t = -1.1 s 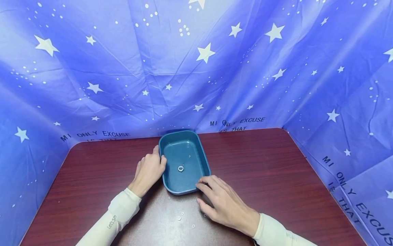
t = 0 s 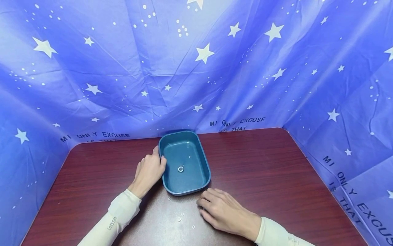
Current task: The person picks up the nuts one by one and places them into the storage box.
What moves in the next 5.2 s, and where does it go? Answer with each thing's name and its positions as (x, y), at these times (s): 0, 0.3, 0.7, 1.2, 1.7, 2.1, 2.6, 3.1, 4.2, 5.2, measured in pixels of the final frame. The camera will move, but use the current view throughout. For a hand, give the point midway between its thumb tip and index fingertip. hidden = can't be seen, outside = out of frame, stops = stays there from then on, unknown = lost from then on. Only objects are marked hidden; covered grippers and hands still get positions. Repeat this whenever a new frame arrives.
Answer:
right hand: (204, 209) (206, 210) (206, 211) (206, 213) (208, 214) (208, 216) (204, 214) (205, 215) (203, 212) (202, 195)

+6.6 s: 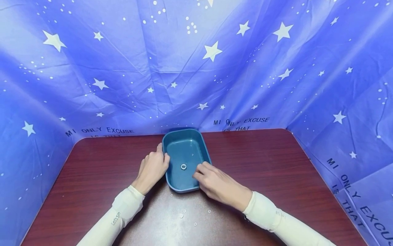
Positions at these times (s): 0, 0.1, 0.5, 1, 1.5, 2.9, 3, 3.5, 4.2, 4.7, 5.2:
right hand: (203, 181) (203, 180) (201, 175) (200, 169) (201, 165) (200, 162) (200, 162) (200, 161) (204, 160) (207, 156) (209, 154)

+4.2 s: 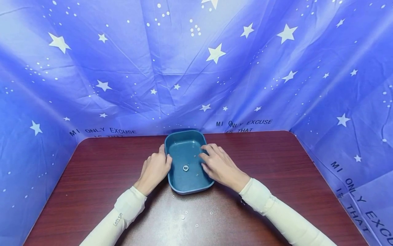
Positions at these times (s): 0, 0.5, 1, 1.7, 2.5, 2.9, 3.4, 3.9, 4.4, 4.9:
left hand: (171, 150) (171, 150) (171, 150) (170, 150) (172, 156) (170, 156) (168, 158) (170, 161) stops
right hand: (206, 161) (209, 158) (211, 156) stops

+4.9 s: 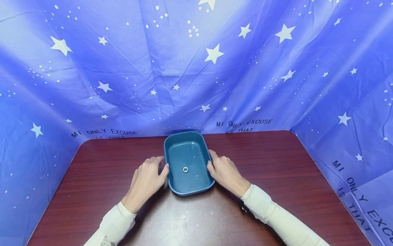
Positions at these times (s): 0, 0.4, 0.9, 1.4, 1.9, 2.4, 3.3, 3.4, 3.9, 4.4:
left hand: (169, 162) (169, 163) (169, 164) (170, 164) (172, 168) (173, 171) (176, 174) (177, 174) (179, 177) (181, 179)

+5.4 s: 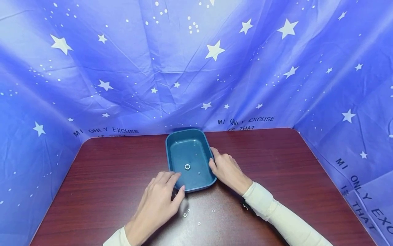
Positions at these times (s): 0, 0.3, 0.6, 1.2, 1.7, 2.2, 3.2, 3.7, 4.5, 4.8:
left hand: (187, 182) (190, 184) (192, 186) (196, 191) (198, 195) (201, 199) (204, 204) (205, 205) stops

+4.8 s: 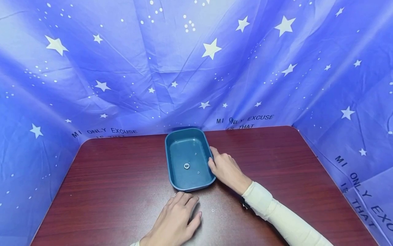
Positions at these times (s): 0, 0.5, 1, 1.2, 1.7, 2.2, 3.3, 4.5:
left hand: (204, 207) (203, 207) (203, 207) (203, 208) (202, 210) (200, 213) (196, 215) (195, 217)

